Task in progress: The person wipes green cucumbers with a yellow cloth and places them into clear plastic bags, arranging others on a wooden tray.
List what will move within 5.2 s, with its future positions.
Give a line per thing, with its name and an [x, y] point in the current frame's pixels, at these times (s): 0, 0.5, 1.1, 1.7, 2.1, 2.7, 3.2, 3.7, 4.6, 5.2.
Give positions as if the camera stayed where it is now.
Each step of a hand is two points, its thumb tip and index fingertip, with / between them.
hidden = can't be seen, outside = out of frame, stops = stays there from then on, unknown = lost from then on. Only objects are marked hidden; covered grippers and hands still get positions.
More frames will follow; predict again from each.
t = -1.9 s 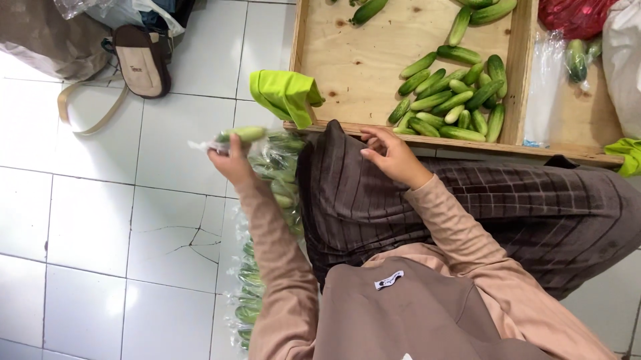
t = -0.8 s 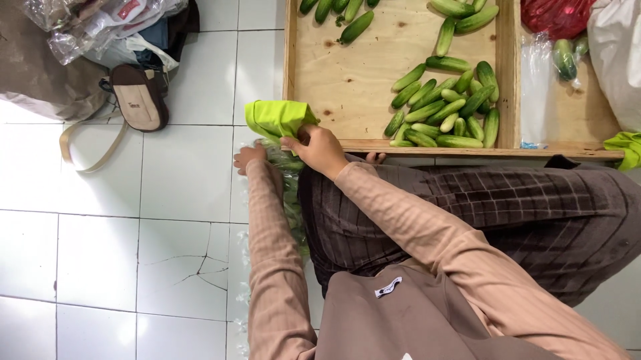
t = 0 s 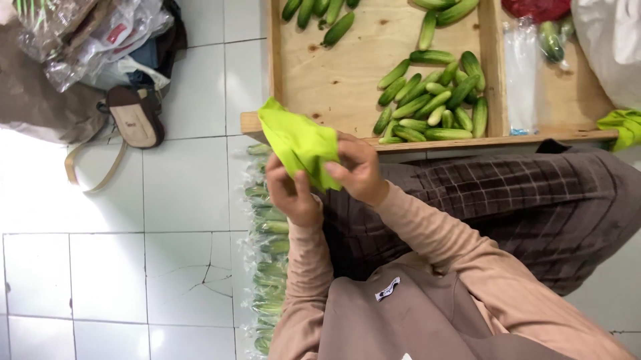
yellow-green cloth: [301, 145] [403, 162] [383, 194] [403, 201] [406, 199] [456, 117] [424, 128] [419, 128] [440, 132] [414, 136]
pale-tipped green cucumber: [448, 134] [448, 134] [448, 134] [451, 139] [454, 134] [461, 106] [421, 130] [413, 139] [393, 122] [406, 122]
left hand: [300, 171]/[297, 170] [437, 211]/[429, 205] [395, 122]/[398, 118] [441, 143]/[444, 134] [446, 144]/[448, 131] [428, 122]/[436, 101] [420, 138]/[401, 120] [406, 141]/[409, 131] [380, 124]/[393, 115] [393, 136]/[388, 124]
right hand: [325, 159]/[328, 161] [403, 153]/[399, 154] [398, 195]/[397, 197] [412, 184]/[420, 191] [418, 176]/[416, 183] [480, 140]/[476, 128] [452, 127]/[445, 125] [409, 140]/[425, 126] [489, 125]/[477, 108] [404, 141]/[402, 139]

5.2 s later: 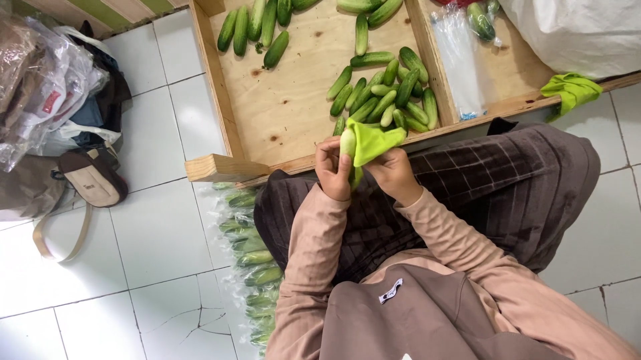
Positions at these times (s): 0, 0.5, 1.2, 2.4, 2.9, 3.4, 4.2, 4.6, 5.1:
yellow-green cloth: [373, 143] [374, 144] [378, 148] [394, 127] [379, 142] [402, 131] [386, 147] [374, 169] [370, 160]
pale-tipped green cucumber: [348, 145] [341, 150] [348, 146] [350, 136] [365, 133] [398, 117] [380, 125] [358, 159] [339, 147]
left hand: [346, 155]/[338, 143] [336, 158]/[333, 140] [351, 152]/[339, 135] [352, 152]/[339, 135] [346, 154]/[354, 148] [379, 158]/[373, 146] [337, 142]/[354, 148] [343, 140]/[367, 130] [327, 144]/[331, 130]
right hand: [356, 157]/[355, 155] [376, 153]/[370, 149] [370, 160]/[363, 150] [379, 136]/[373, 129] [366, 157]/[358, 143] [381, 128]/[374, 135] [365, 141]/[355, 144] [366, 157]/[347, 170] [362, 154]/[353, 173]

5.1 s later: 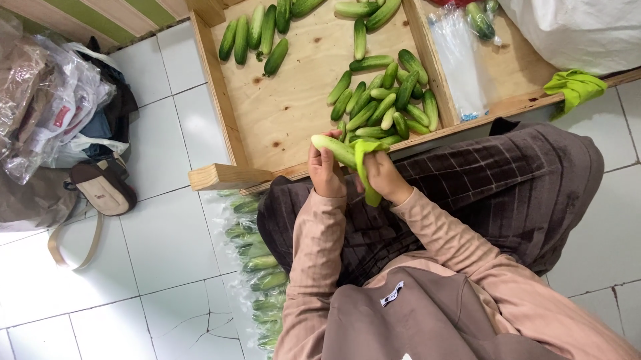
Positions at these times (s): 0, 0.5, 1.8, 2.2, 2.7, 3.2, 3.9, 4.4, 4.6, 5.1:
yellow-green cloth: [369, 162] [386, 138] [365, 160] [368, 162] [363, 167] [363, 144] [370, 151] [371, 130] [379, 120] [367, 140]
pale-tipped green cucumber: [337, 150] [332, 146] [348, 152] [352, 153] [337, 151] [345, 148] [373, 131] [352, 141] [354, 144] [361, 160]
left hand: [324, 148]/[329, 134] [308, 151]/[312, 135] [357, 158]/[347, 150] [358, 162]/[353, 143] [337, 145]/[328, 139] [361, 153]/[336, 137] [363, 151]/[361, 146] [358, 156]/[351, 141] [359, 157]/[345, 143] [366, 170]/[357, 142]
right hand: [360, 157]/[352, 175] [379, 138]/[371, 149] [366, 152]/[361, 166] [371, 139]/[365, 162] [362, 150]/[356, 164] [345, 167]/[346, 146] [380, 138]/[379, 153] [383, 140]/[378, 121] [395, 147]/[383, 114] [367, 154]/[367, 128]

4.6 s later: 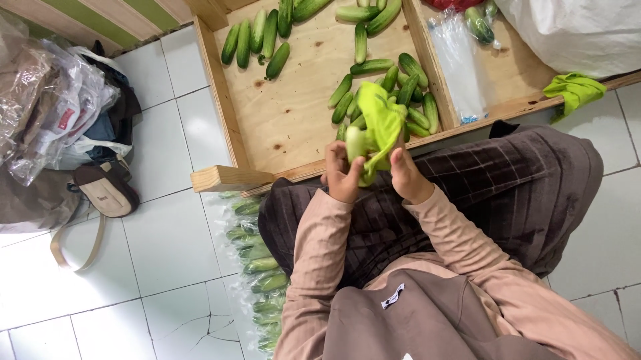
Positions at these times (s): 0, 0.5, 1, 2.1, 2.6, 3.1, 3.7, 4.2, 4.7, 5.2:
yellow-green cloth: [381, 122] [368, 142] [388, 140] [387, 131] [370, 139] [384, 134] [383, 145] [368, 166] [360, 156] [366, 152]
pale-tipped green cucumber: [356, 146] [362, 162] [379, 167] [382, 148] [371, 149] [387, 139] [385, 127] [357, 156] [344, 154] [342, 151]
left hand: [361, 159]/[347, 145] [368, 172]/[359, 144] [387, 176]/[373, 157] [373, 164]/[377, 161] [356, 161]/[376, 163] [380, 166]/[374, 165] [348, 148]/[351, 152] [363, 164]/[368, 146] [356, 152]/[343, 150] [339, 145]/[336, 140]
right hand: [396, 148]/[385, 116] [368, 156]/[369, 130] [407, 122]/[391, 141] [387, 135]/[374, 133] [363, 138]/[348, 145] [407, 123]/[371, 134] [368, 140]/[365, 146] [347, 172]/[350, 166] [341, 162]/[356, 164] [347, 154]/[356, 167]

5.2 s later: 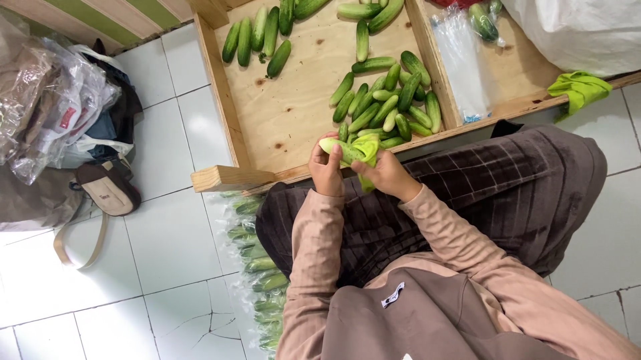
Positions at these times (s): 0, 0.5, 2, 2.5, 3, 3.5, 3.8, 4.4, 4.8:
yellow-green cloth: [367, 152] [379, 164] [377, 141] [315, 142] [206, 184] [220, 181] stops
pale-tipped green cucumber: [343, 151] [352, 152] [340, 154] [287, 173] [175, 220] [177, 215] [252, 191] [408, 150] [455, 133]
left hand: [339, 145]/[337, 140] [347, 154]/[340, 136] [350, 150]/[342, 143] [298, 165]/[288, 159] [179, 208]/[174, 209] [178, 202]/[169, 206] [254, 183]/[245, 180] [378, 132]/[392, 130] [462, 125]/[466, 115]
right hand: [347, 155]/[357, 168] [390, 131]/[387, 157] [382, 135]/[375, 154] [312, 138]/[308, 125] [198, 155]/[182, 140] [228, 152]/[225, 150] [269, 186]/[255, 180] [407, 155]/[400, 153] [453, 136]/[446, 138]

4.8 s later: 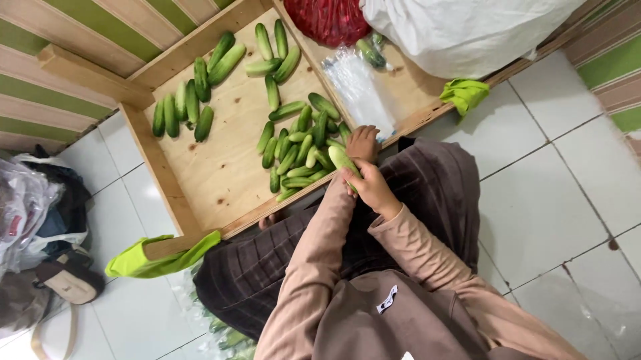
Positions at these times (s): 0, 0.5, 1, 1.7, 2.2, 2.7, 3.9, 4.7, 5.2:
pale-tipped green cucumber: [344, 163] [355, 149] [359, 148] [370, 144] [315, 166] [275, 179] [264, 193] [257, 191] [255, 195]
clear plastic bag: hidden hidden [369, 101] [305, 130] [230, 178] [260, 200] [246, 205] [269, 204] [260, 204]
left hand: [379, 142]/[379, 132] [375, 126]/[384, 111] [381, 126]/[379, 129] [285, 133]/[292, 133] [197, 193]/[197, 181] [273, 198]/[242, 174] [264, 200]/[251, 206] [279, 203]/[269, 197] [262, 194]/[265, 188]
right hand: [341, 167]/[339, 169] [353, 156]/[353, 152] [358, 154]/[357, 151] [347, 152]/[354, 143] [293, 183]/[303, 171] [275, 197]/[269, 182] [264, 200]/[263, 185] [258, 200]/[251, 179] [251, 200]/[245, 180]

